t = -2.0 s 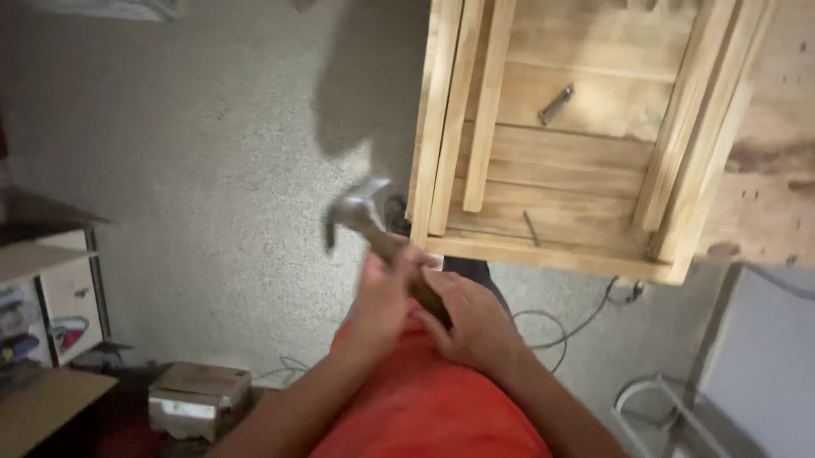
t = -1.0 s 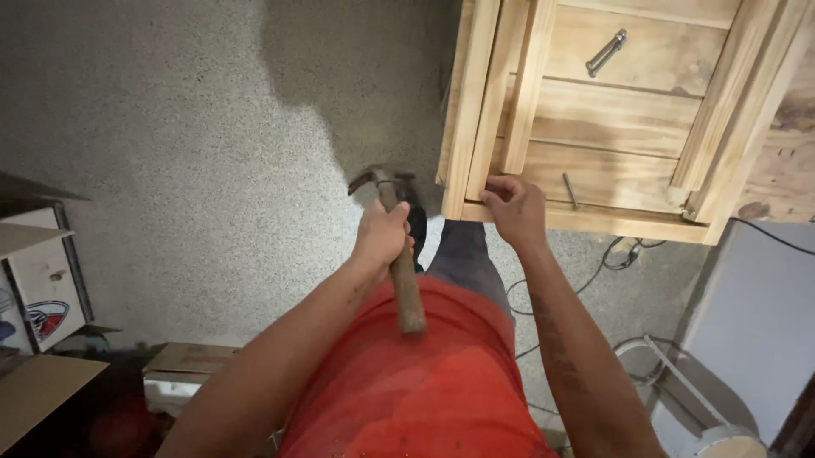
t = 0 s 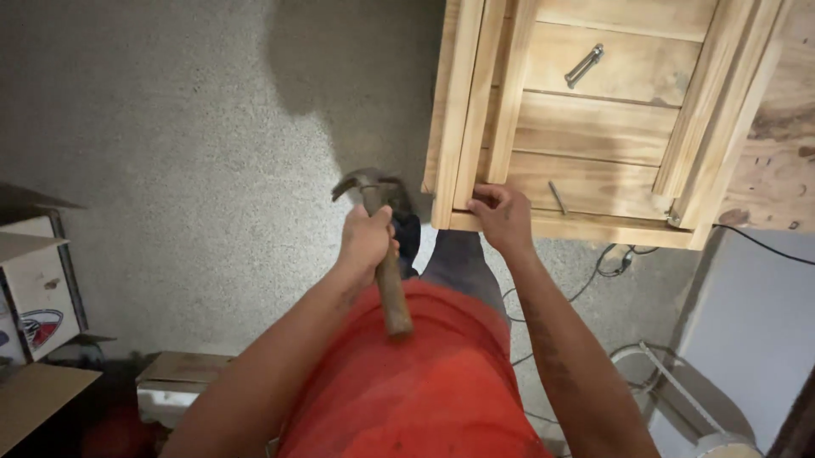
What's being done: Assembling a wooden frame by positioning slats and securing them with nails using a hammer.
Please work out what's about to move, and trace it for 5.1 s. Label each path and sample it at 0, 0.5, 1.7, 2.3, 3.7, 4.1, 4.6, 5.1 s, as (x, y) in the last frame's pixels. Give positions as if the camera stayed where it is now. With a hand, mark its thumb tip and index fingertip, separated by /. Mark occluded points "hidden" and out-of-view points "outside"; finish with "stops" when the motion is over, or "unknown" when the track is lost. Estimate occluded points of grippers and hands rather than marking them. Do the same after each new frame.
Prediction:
claw hammer with wooden handle: (382, 239) (403, 256) (675, 204) (635, 194) (629, 202) stops
left hand: (387, 208)/(388, 218) (415, 228)/(415, 235) (592, 143)/(586, 147) (615, 49)/(612, 35) (663, 197)/(625, 186) (621, 186)/(607, 163) (621, 195)/(599, 160) (613, 184)/(582, 152)
right hand: (466, 200)/(476, 186) (468, 205)/(477, 189) (662, 197)/(677, 185) (626, 204)/(648, 186) (600, 216)/(588, 228) (608, 211)/(599, 227) (616, 213)/(608, 220) (623, 212)/(605, 223)

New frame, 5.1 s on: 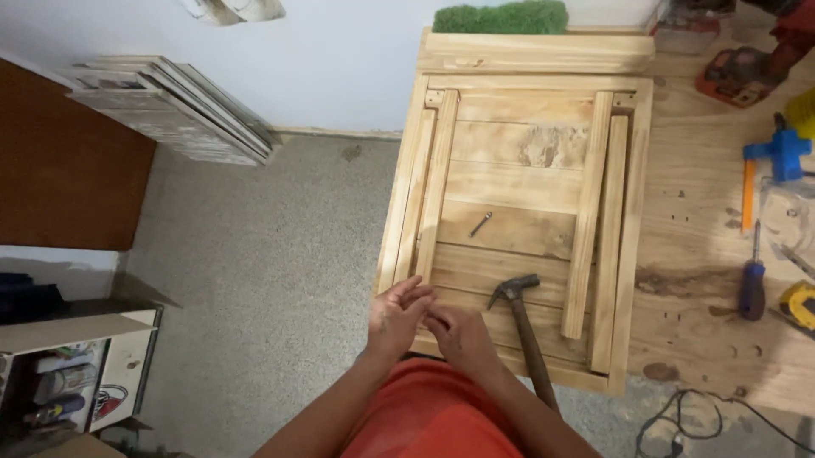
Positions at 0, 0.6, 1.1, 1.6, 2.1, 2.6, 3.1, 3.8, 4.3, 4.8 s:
long metal bolt: hidden (445, 312) (460, 288) (472, 269) (482, 270) stops
left hand: (429, 298)/(422, 277) (439, 314)/(443, 300) (443, 300)/(449, 296) (386, 320)/(377, 314) (396, 335)/(390, 329) (374, 316)/(368, 307) stops
right hand: (422, 316)/(425, 327) (446, 318)/(447, 312) (454, 316)/(451, 314) (477, 275)/(480, 269) (395, 336)/(397, 330) (400, 325)/(400, 320) (398, 321)/(402, 317) stops

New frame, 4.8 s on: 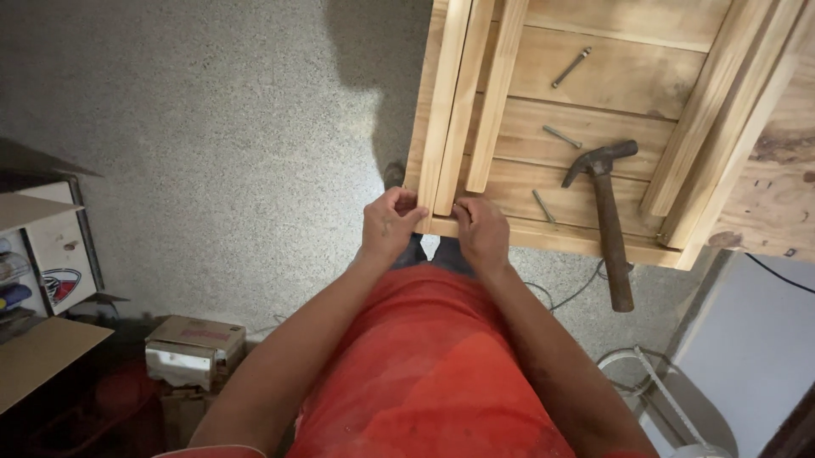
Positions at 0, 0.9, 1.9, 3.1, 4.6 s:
right hand: (454, 207)/(456, 203) (456, 206)/(460, 202) (461, 216)/(457, 203) (459, 211)/(474, 208) (452, 210)/(453, 209)

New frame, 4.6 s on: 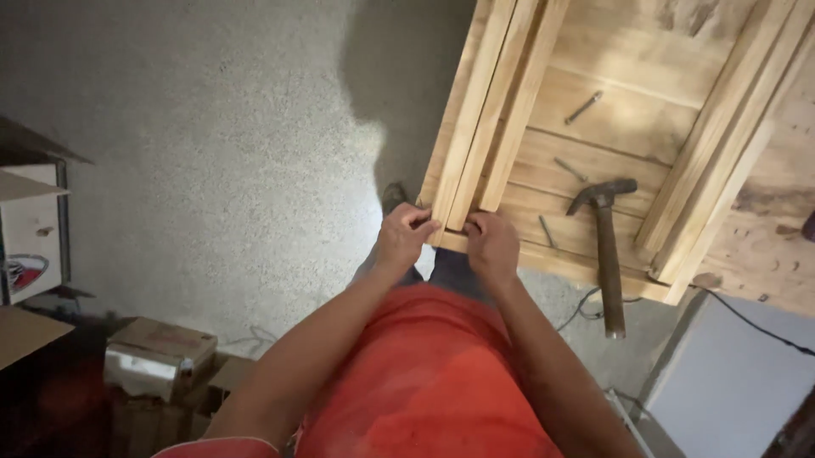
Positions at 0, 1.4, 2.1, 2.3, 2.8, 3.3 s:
narrow wooden slat: (525, 92) (525, 92) (525, 92) (525, 92) (523, 68) (546, 82)
left hand: (441, 223)/(428, 214) (502, 97)/(485, 66) (527, 53)/(503, 13) (522, 48)/(493, 27) (516, 48)/(495, 24) (517, 44)/(498, 14)
right hand: (464, 224)/(465, 223) (477, 245)/(483, 229) (639, 135)/(638, 130) (610, 16)/(620, 3) outside outside

